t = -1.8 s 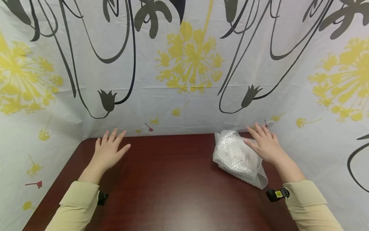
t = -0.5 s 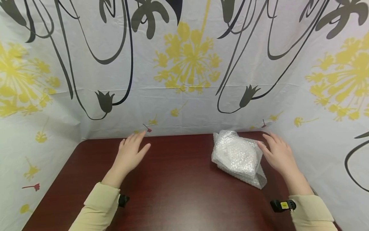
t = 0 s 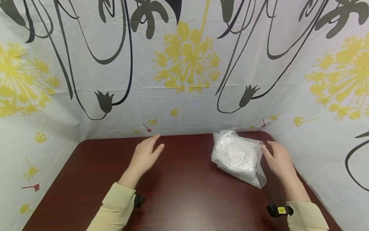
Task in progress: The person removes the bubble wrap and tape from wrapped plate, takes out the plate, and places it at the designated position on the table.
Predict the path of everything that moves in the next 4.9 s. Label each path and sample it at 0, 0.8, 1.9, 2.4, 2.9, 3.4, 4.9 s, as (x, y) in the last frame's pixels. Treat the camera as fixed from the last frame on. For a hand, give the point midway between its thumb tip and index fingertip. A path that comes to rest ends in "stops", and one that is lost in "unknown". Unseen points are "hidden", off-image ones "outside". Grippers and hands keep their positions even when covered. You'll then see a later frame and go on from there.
left hand: (165, 140) (185, 146) (203, 151) (209, 150) (215, 151) (216, 150) (218, 150)
right hand: (269, 144) (269, 151) (265, 157) (262, 157) stops

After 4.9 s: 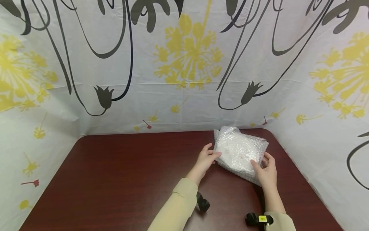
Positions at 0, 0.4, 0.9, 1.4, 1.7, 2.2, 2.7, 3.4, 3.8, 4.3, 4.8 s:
white round plate with red characters: (240, 151) (240, 152) (240, 151) (239, 150) (237, 151) (234, 149) (229, 148) (221, 148) (212, 151) (203, 158) (196, 162)
clear bubble wrap sheet: (240, 151) (240, 152) (240, 151) (239, 150) (237, 151) (234, 149) (229, 148) (221, 148) (212, 151) (203, 158) (196, 161)
left hand: (219, 148) (219, 150) (219, 151) (220, 151) (219, 152) (215, 150) (209, 150) (199, 151) (192, 156) (183, 163) (178, 168)
right hand: (263, 156) (263, 156) (262, 155) (262, 154) (261, 154) (258, 153) (254, 152) (245, 152) (237, 155) (228, 160) (221, 164)

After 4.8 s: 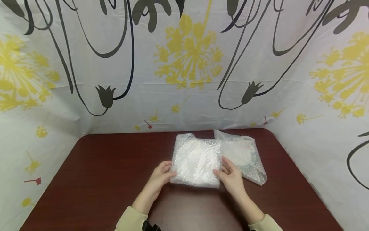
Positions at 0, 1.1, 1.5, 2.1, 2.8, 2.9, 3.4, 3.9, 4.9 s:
white round plate with red characters: (197, 161) (188, 169) (187, 170) (184, 172) stops
clear bubble wrap sheet: (197, 161) (188, 169) (187, 170) (184, 172) stops
left hand: (178, 167) (171, 177) (170, 177) (166, 180) (166, 175) (166, 175) (168, 173) (170, 167) (172, 162)
right hand: (222, 163) (211, 168) (210, 168) (207, 169) (206, 169) (206, 169) (206, 167) (206, 163) (197, 160)

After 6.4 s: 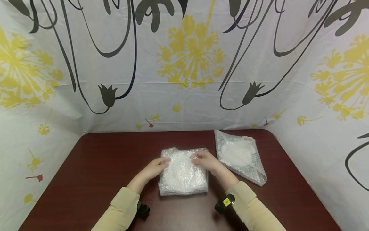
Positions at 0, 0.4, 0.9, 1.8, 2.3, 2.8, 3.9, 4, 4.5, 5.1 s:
clear bubble wrap sheet: (183, 171) (183, 171) (183, 171) (184, 173) (183, 172) (183, 177) (183, 183) stops
left hand: (173, 162) (173, 163) (173, 163) (173, 164) (173, 162) (173, 164) (174, 178) (174, 179) (171, 180) (162, 177)
right hand: (194, 161) (195, 160) (195, 159) (197, 165) (200, 176) (200, 204) outside outside (201, 230) (214, 214)

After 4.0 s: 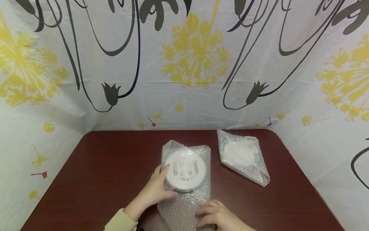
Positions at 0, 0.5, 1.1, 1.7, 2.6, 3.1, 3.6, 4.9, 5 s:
left hand: (176, 178) (173, 179) (164, 176) (153, 176) (139, 173) (135, 174) (138, 172) (156, 167) (158, 165)
right hand: (202, 230) (203, 230) (216, 214) (221, 207) (226, 202) (227, 199) (227, 196) (224, 198) (224, 198)

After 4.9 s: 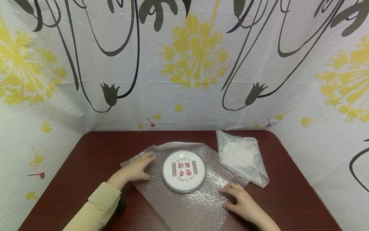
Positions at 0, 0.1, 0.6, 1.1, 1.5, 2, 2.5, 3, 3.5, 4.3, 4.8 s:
left hand: (155, 168) (156, 166) (158, 162) (158, 161) (158, 162) (157, 164) (158, 166) (161, 170) (166, 168) stops

